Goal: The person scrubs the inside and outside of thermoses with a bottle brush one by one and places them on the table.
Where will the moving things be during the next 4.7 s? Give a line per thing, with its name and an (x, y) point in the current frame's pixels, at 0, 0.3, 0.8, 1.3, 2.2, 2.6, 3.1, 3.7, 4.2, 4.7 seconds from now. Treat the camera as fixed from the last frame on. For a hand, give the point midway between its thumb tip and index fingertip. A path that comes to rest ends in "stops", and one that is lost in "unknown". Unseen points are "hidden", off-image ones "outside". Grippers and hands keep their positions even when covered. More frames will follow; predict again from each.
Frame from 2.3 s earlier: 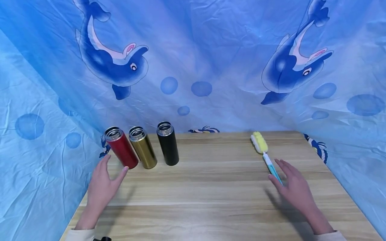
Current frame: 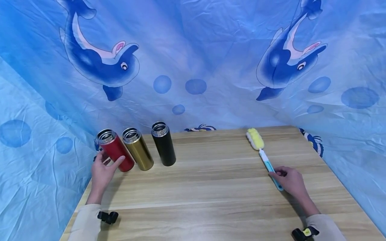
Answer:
red thermos: (116, 151) (116, 151) (115, 153) (114, 159) (109, 176) (124, 177) (140, 173) (155, 169) (165, 170) (173, 172)
bottle brush with yellow sponge head and teal handle: (264, 157) (263, 157) (262, 156) (263, 153) (264, 147) stops
left hand: (109, 153) (108, 152) (108, 154) (105, 160) (102, 180) (117, 180) (133, 174) (150, 169) (159, 169) (170, 173)
right hand: (271, 173) (270, 173) (272, 172) (275, 167) (284, 157) (286, 153) (287, 147) (285, 142) (284, 137) (284, 132)

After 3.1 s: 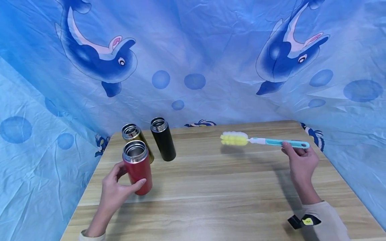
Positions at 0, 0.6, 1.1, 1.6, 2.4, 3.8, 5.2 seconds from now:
red thermos: (139, 169) (154, 164) (164, 166) (172, 168) (184, 169) (188, 166) (188, 169)
bottle brush with yellow sponge head and teal handle: (262, 141) (263, 142) (265, 141) (263, 142) (263, 145) (267, 119) (249, 122)
left hand: (133, 170) (149, 165) (158, 165) (169, 169) (182, 169) (184, 166) (185, 170)
right hand: (287, 142) (284, 137) (284, 132) (283, 127) (279, 125) (297, 97) (279, 99)

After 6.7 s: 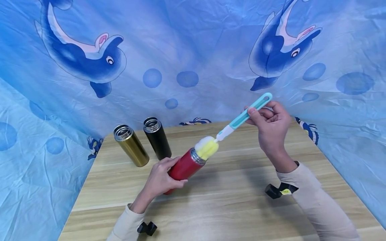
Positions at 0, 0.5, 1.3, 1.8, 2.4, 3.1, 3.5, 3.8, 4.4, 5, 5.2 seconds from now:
bottle brush with yellow sponge head and teal handle: (229, 129) (224, 133) (222, 132) (220, 134) (218, 138) (215, 139) (214, 141) (213, 142) (211, 144) (204, 151) (203, 151)
right hand: (251, 107) (245, 111) (241, 107) (239, 111) (236, 114) (231, 116) (229, 119) (229, 121) (227, 124) (219, 134) (218, 135)

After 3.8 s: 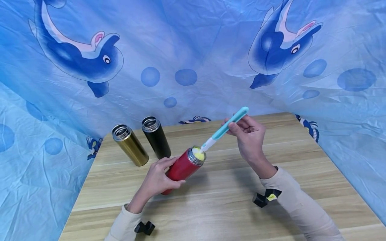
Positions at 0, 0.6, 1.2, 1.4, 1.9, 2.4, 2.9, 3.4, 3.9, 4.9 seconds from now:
bottle brush with yellow sponge head and teal handle: (212, 141) (210, 143) (203, 151) (202, 151) (205, 148) (198, 153) (192, 158) (195, 155) stops
right hand: (227, 120) (226, 123) (217, 134) (216, 134) (221, 132) (212, 139) (206, 143) (210, 141) stops

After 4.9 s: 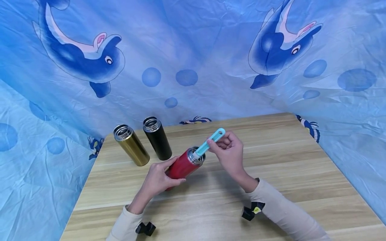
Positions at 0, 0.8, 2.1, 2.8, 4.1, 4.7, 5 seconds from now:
red thermos: (183, 167) (181, 168) (182, 167) (179, 166) (175, 166) (171, 168) (168, 168)
bottle brush with yellow sponge head and teal handle: (195, 155) (204, 148) (212, 143) (216, 141) (221, 139) (225, 138) (234, 134)
left hand: (179, 169) (176, 170) (177, 169) (173, 169) (169, 169) (166, 171) (163, 171)
right hand: (209, 140) (220, 132) (231, 124) (238, 123) (247, 121) (251, 121) (263, 117)

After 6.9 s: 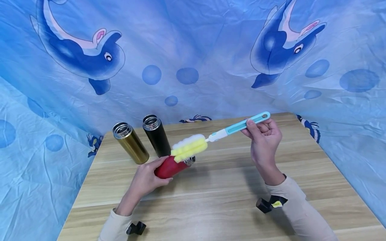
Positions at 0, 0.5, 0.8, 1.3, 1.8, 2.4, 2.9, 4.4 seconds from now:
bottle brush with yellow sponge head and teal handle: (221, 134) (221, 132) (222, 132) (225, 133) (227, 137) (231, 139) (232, 142) (233, 142)
right hand: (250, 121) (249, 120) (249, 120) (251, 122) (252, 126) (255, 126) (257, 127) (262, 128)

